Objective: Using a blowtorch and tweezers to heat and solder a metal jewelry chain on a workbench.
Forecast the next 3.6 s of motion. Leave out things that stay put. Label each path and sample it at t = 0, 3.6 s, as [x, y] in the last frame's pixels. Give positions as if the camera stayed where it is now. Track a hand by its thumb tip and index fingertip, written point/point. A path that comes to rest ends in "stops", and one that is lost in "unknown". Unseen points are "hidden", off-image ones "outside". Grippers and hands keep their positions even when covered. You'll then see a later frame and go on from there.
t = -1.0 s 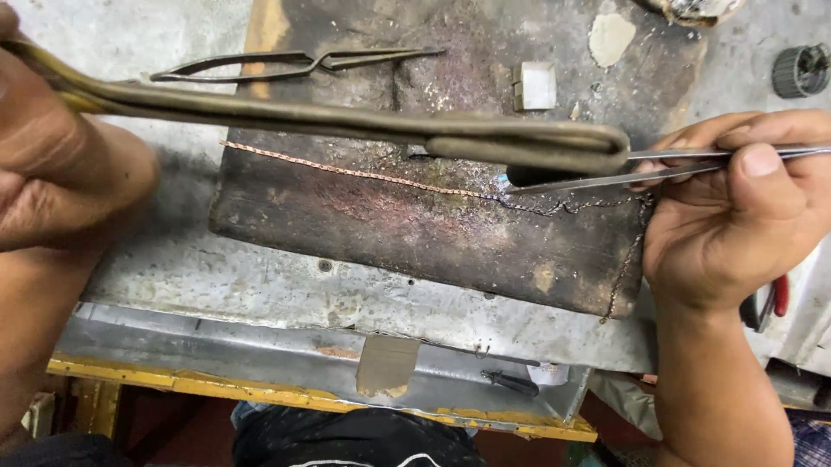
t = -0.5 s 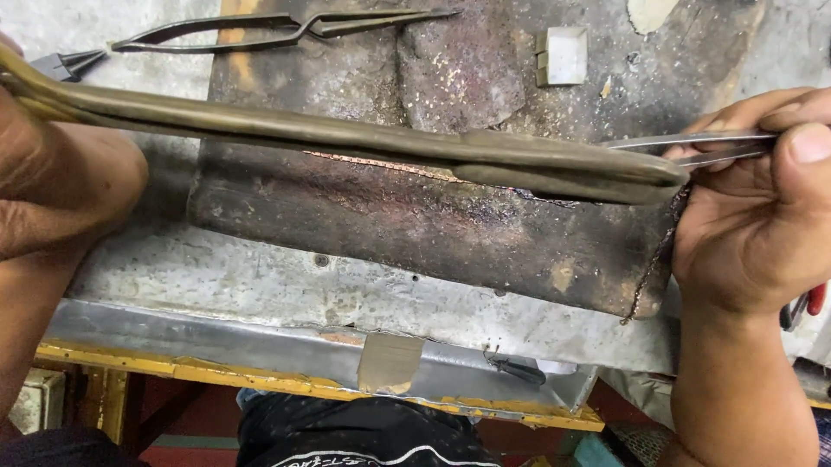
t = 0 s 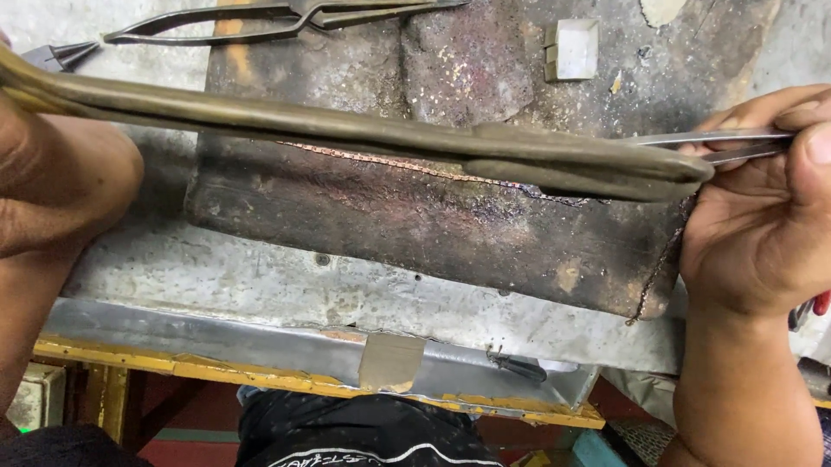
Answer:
right hand: [807, 141]/[785, 127] [828, 139]/[812, 122]

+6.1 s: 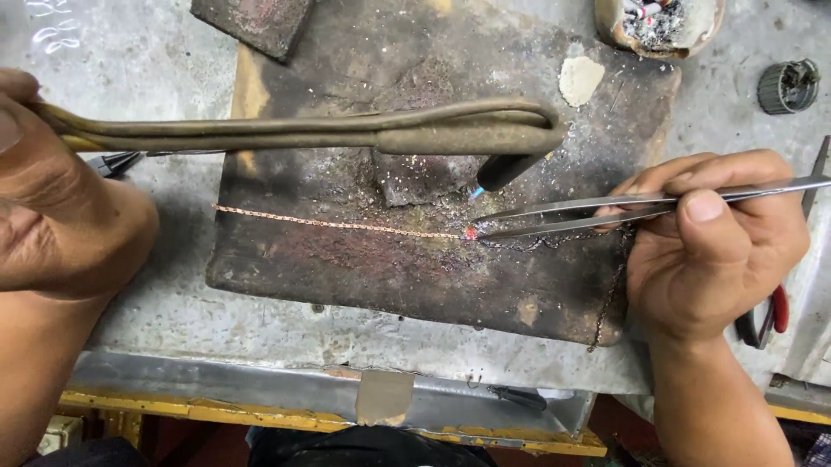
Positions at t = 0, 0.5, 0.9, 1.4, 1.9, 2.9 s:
brass gas blowtorch: hidden hidden [321, 170] [317, 171] [335, 196] [318, 166]
right hand: [691, 200]/[685, 187] [684, 202]/[682, 187] [695, 193]/[690, 189] [689, 201]/[684, 188] [700, 203]/[694, 193] [705, 202]/[705, 188]

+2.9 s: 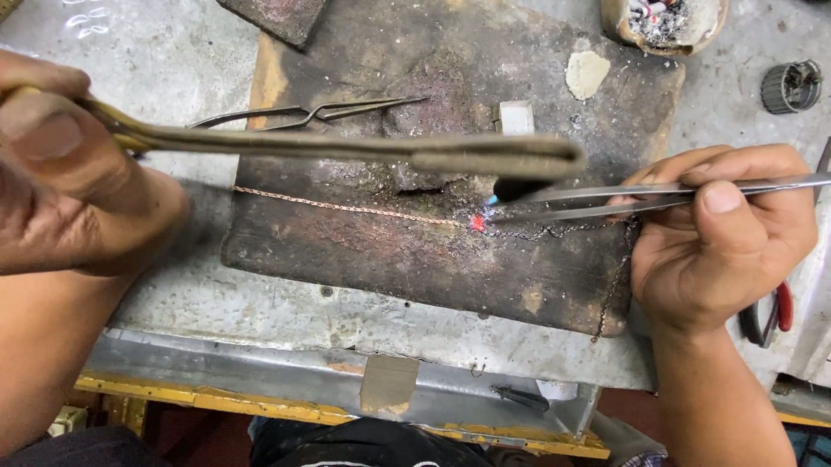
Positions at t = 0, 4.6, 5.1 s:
long straight steel tweezers: [662, 197] [616, 144] [618, 145]
right hand: [708, 190]/[709, 178] [666, 151]/[692, 135] [671, 151]/[694, 134]

